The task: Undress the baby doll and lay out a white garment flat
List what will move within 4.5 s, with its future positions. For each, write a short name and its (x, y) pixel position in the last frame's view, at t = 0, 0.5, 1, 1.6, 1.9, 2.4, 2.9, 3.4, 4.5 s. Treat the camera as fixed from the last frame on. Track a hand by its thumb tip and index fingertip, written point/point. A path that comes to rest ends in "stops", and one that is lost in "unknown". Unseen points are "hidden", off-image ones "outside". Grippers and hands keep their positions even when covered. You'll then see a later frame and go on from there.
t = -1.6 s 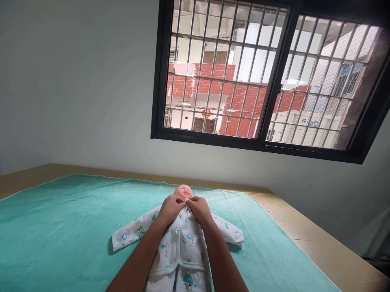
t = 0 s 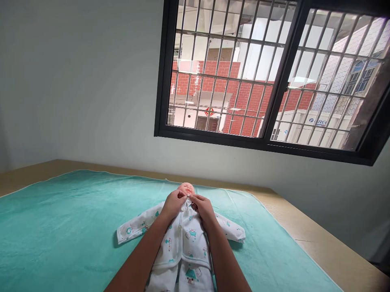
left hand: (187, 196)/(186, 199) (188, 197)/(186, 198) (189, 200)/(188, 197) (189, 201)/(190, 199) (188, 198)/(191, 196) (186, 200)/(187, 196) (185, 200)/(186, 194) (182, 201)/(184, 196) (182, 204)/(174, 208)
right hand: (190, 196)/(189, 200) (188, 198)/(187, 199) (186, 200)/(186, 200) (186, 201)/(188, 200) (183, 202)/(186, 197) (182, 207)/(181, 196) (187, 200)/(184, 196) (189, 201)/(186, 198) (180, 204)/(186, 200)

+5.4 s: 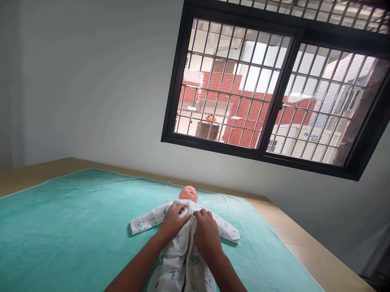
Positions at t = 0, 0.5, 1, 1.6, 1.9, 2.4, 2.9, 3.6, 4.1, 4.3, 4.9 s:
right hand: (202, 226)/(194, 222) (202, 239)/(191, 237) (198, 244)/(191, 247) (198, 247)/(192, 248) (198, 247)/(192, 248) (198, 248)/(191, 249) (198, 248)/(191, 248) (196, 249)/(191, 248) (196, 247)/(192, 248) (197, 241)/(190, 238) (198, 242)/(191, 245)

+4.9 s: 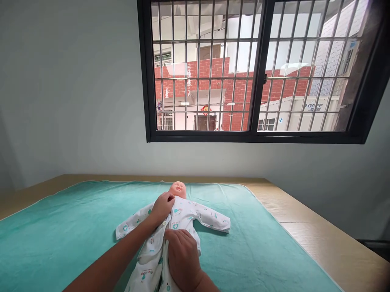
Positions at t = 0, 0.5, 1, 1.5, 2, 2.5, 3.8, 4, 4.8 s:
left hand: (173, 199)/(175, 202) (165, 207)/(167, 209) (166, 210)/(166, 211) (166, 211)/(164, 213) (167, 211)/(164, 213) (168, 212)/(166, 215) (172, 211)/(167, 220) (169, 214)/(167, 221) (167, 216)/(167, 220)
right hand: (172, 239)/(164, 243) (170, 231)/(168, 236) (173, 216)/(174, 218) (174, 213)/(173, 216) (175, 208)/(175, 214) (173, 211)/(174, 217) (170, 217)/(173, 216) (171, 218)/(173, 217) (173, 213)/(174, 215)

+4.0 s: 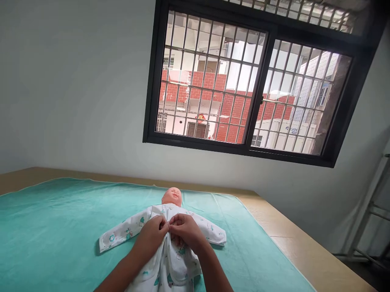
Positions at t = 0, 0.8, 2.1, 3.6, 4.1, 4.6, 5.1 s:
left hand: (166, 223)/(163, 230) (164, 225)/(163, 229) (145, 281)/(149, 267) (142, 279)/(147, 285) (158, 243)/(161, 244) (163, 242)/(158, 246) (161, 241)/(156, 246)
right hand: (168, 228)/(169, 226) (170, 222)/(171, 224) (172, 276)/(169, 254) (174, 276)/(168, 282) (167, 255)/(165, 253) (169, 255)/(166, 247) (170, 245)/(170, 251)

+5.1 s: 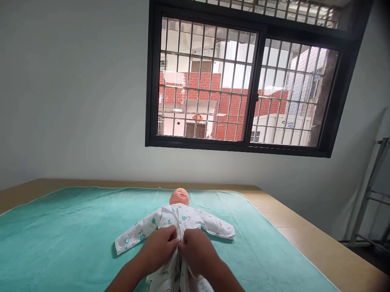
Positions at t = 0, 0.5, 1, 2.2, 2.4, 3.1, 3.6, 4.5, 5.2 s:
left hand: (175, 239)/(172, 244) (179, 240)/(176, 245) (180, 242)/(180, 248) (179, 238)/(176, 244) (180, 239)/(177, 245) (182, 239)/(178, 246) (182, 239)/(178, 247) (180, 240)/(178, 255) (178, 237)/(174, 250)
right hand: (185, 243)/(185, 248) (185, 241)/(186, 246) (184, 243)/(186, 248) (184, 236)/(186, 243) (185, 237)/(186, 241) (184, 237)/(187, 240) (184, 246)/(184, 244) stops

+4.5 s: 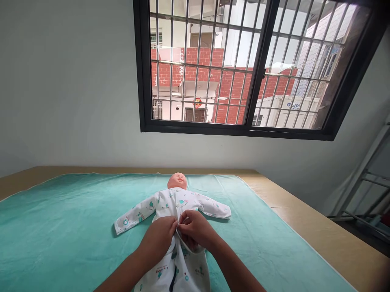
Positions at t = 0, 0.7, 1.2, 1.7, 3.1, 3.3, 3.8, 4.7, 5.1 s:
right hand: (180, 229)/(180, 226) (178, 230)/(180, 227) (175, 230)/(179, 224) (173, 229)/(178, 226) (177, 221)/(179, 223) (176, 222)/(180, 224) (177, 221)/(180, 224) (205, 254)/(201, 250) (205, 249)/(199, 249)

